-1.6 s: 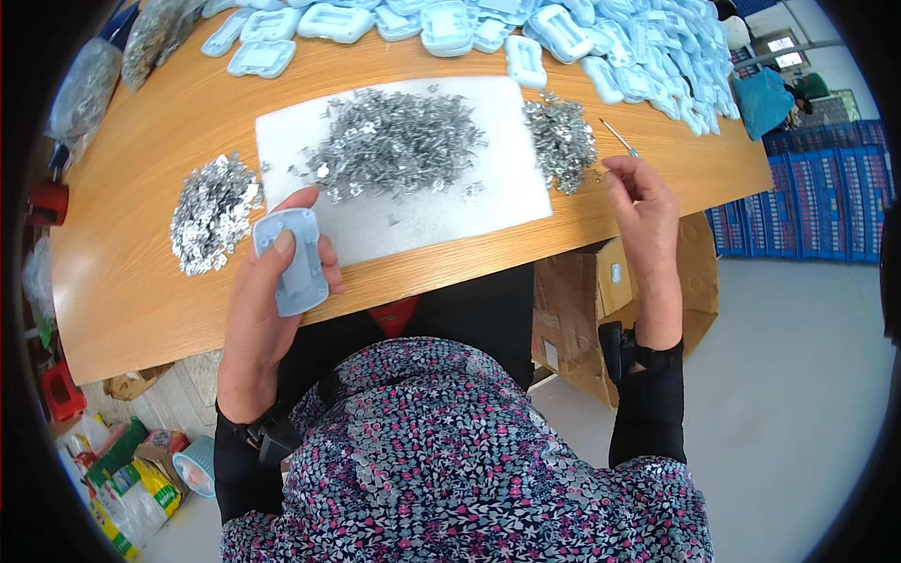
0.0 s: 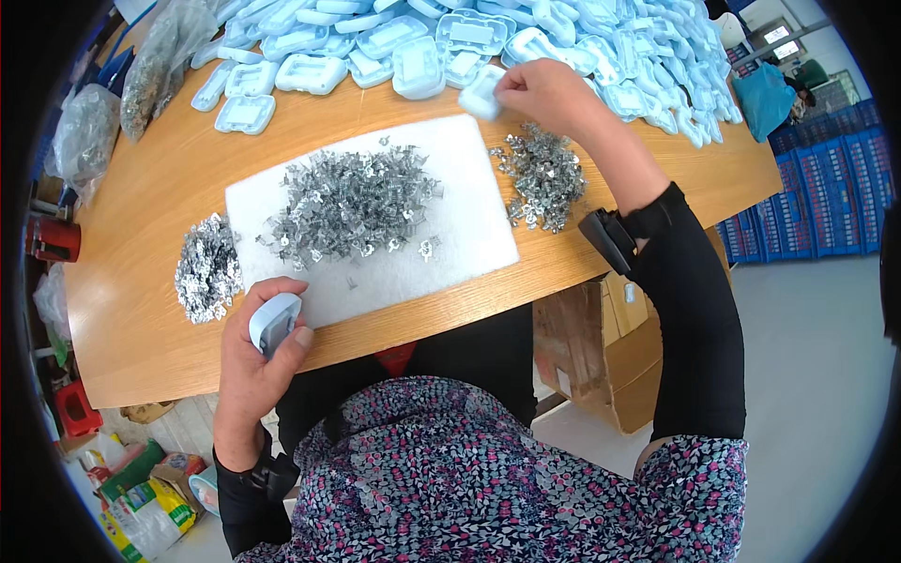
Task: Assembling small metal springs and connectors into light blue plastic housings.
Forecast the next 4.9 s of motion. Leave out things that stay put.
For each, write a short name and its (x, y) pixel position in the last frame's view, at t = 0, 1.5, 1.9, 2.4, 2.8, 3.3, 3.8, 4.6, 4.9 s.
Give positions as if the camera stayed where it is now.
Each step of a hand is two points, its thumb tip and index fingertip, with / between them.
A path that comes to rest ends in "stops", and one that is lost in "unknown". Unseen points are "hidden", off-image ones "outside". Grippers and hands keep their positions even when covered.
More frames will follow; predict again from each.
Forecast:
light blue plastic housing: (275, 324) (257, 319) (256, 317) (255, 319) (315, 299) (402, 237) (397, 224) (412, 243) (409, 249)
small metal spring contact: hidden hidden hidden (564, 132) (524, 132) (452, 195) (453, 205) (458, 214) (455, 222)
left hand: (306, 333)/(299, 291) (287, 328)/(283, 285) (284, 326)/(282, 281) (281, 333)/(279, 281) (349, 299)/(357, 241) (428, 216)/(448, 176) (430, 205)/(436, 165) (447, 231)/(456, 191) (441, 237)/(451, 195)
right hand: (508, 95)/(509, 89) (571, 135)/(570, 133) (568, 131)/(575, 135) (567, 134)/(572, 140) (525, 139)/(528, 149) (463, 186)/(447, 198) (469, 213)/(455, 200) (477, 218)/(459, 214) (480, 225)/(459, 219)

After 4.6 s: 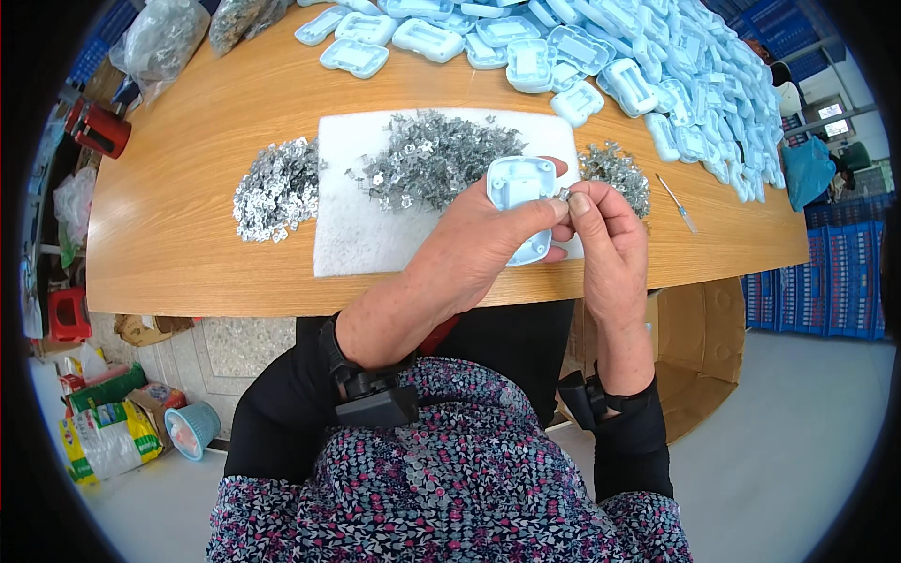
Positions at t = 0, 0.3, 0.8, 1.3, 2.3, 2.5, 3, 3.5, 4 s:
light blue plastic housing: (521, 208) (518, 212) (515, 213) (536, 232) (512, 238) (516, 244) (521, 249) (526, 262) (477, 248)
small metal spring contact: (566, 194) (563, 200) (599, 200) (596, 204) (539, 210) (536, 216) hidden hidden hidden
left hand: (564, 201)/(565, 176) (560, 205)/(560, 178) (514, 145)/(558, 175) (543, 194)/(559, 191) (502, 191)/(535, 192) (510, 192)/(540, 198) (510, 194)/(540, 201) (509, 218)/(533, 211) (482, 223)/(508, 210)
right hand: (579, 203)/(563, 196) (581, 209)/(563, 201) (606, 200)/(597, 192) (604, 207)/(593, 204) (550, 227)/(554, 211) (551, 235)/(555, 216) (557, 256)/(547, 223) (567, 232)/(558, 204) (552, 231)/(543, 203)

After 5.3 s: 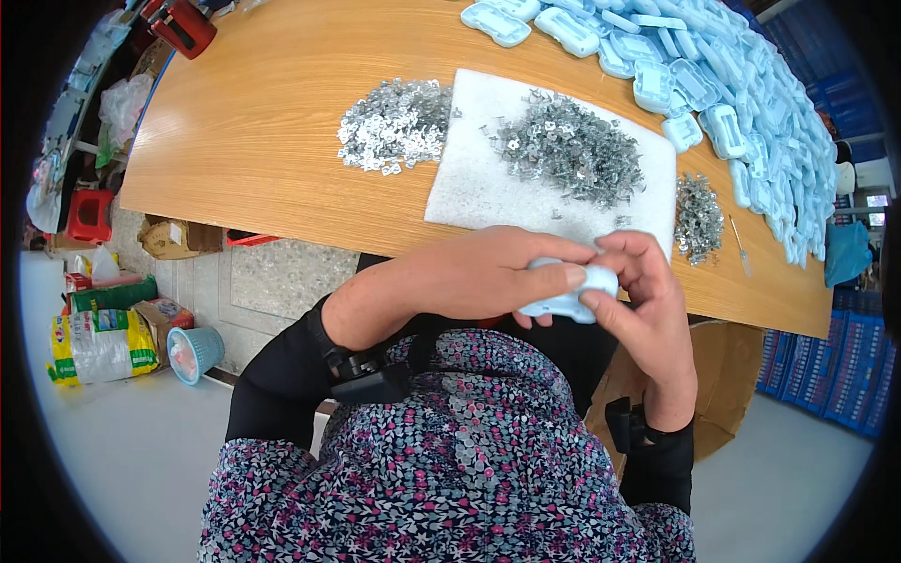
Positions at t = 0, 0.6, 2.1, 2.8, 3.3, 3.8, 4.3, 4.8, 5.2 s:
light blue plastic housing: (567, 290) (513, 247) (558, 244) (564, 256) (567, 245) (553, 221) (547, 232) (420, 236) (333, 238)
small metal spring connector: hidden (640, 220) (583, 194) (568, 204) hidden hidden hidden hidden hidden
left hand: (578, 280)/(593, 262) (528, 219)/(559, 224) (549, 183)/(591, 219) (559, 190)/(597, 228) (565, 189)/(591, 201) (553, 193)/(588, 190) (549, 197)/(588, 194) (414, 207)/(452, 179) (310, 209)/(337, 176)
right hand: (583, 297)/(592, 253) (646, 228)/(646, 218) (592, 204)/(590, 206) (577, 214)/(584, 207) (609, 212)/(594, 201) (618, 204)/(614, 181) (577, 204)/(591, 183) (515, 166)/(505, 152) (411, 176)/(407, 163)

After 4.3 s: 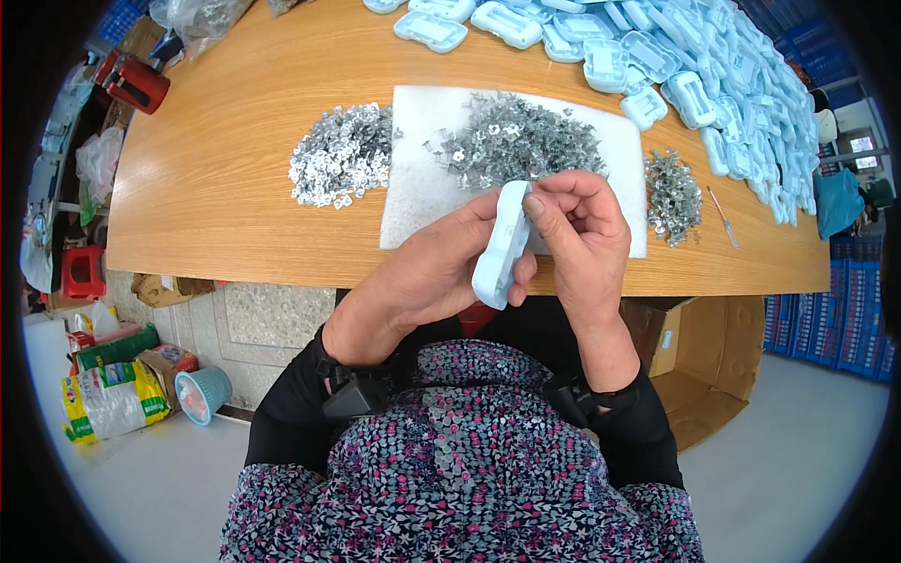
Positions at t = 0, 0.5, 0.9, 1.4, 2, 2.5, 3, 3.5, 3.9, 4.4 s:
light blue plastic housing: (503, 243) (376, 268) (298, 280) (304, 245) (398, 233) (417, 235) (418, 228) (424, 215) (428, 220) (432, 225)
flat silver contact plate: hidden hidden (345, 204) (357, 202) (410, 194) (420, 195) (435, 179) (449, 164) (450, 167) (451, 172)
left hand: (497, 210)/(541, 197) (362, 243)/(401, 204) (271, 257)/(294, 219) (307, 225)/(321, 191) (348, 182)/(415, 166) (379, 182)/(439, 171) (378, 180)/(437, 170) (387, 163)/(445, 153) (388, 168)/(450, 159) (398, 176)/(456, 169)
right hand: (532, 210)/(545, 184) (461, 181)/(448, 169) (365, 206)/(359, 194) (366, 195)/(383, 202) (428, 203)/(424, 193) (445, 214)/(435, 196) (472, 212)/(426, 188) (470, 169)/(465, 160) (464, 173)/(464, 172) (466, 177)/(459, 182)

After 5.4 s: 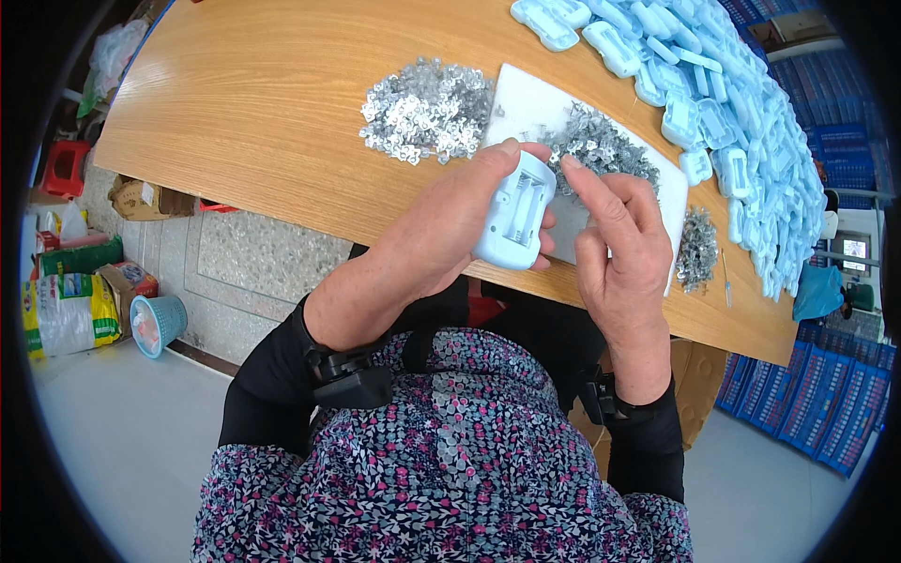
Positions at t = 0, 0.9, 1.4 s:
light blue plastic housing: (515, 211) (515, 210) (547, 241)
left hand: (506, 148)/(547, 162) (505, 147)/(551, 165) (536, 199)/(554, 168)
right hand: (568, 234)/(562, 176) (590, 210)/(593, 170) (580, 208)/(567, 188)

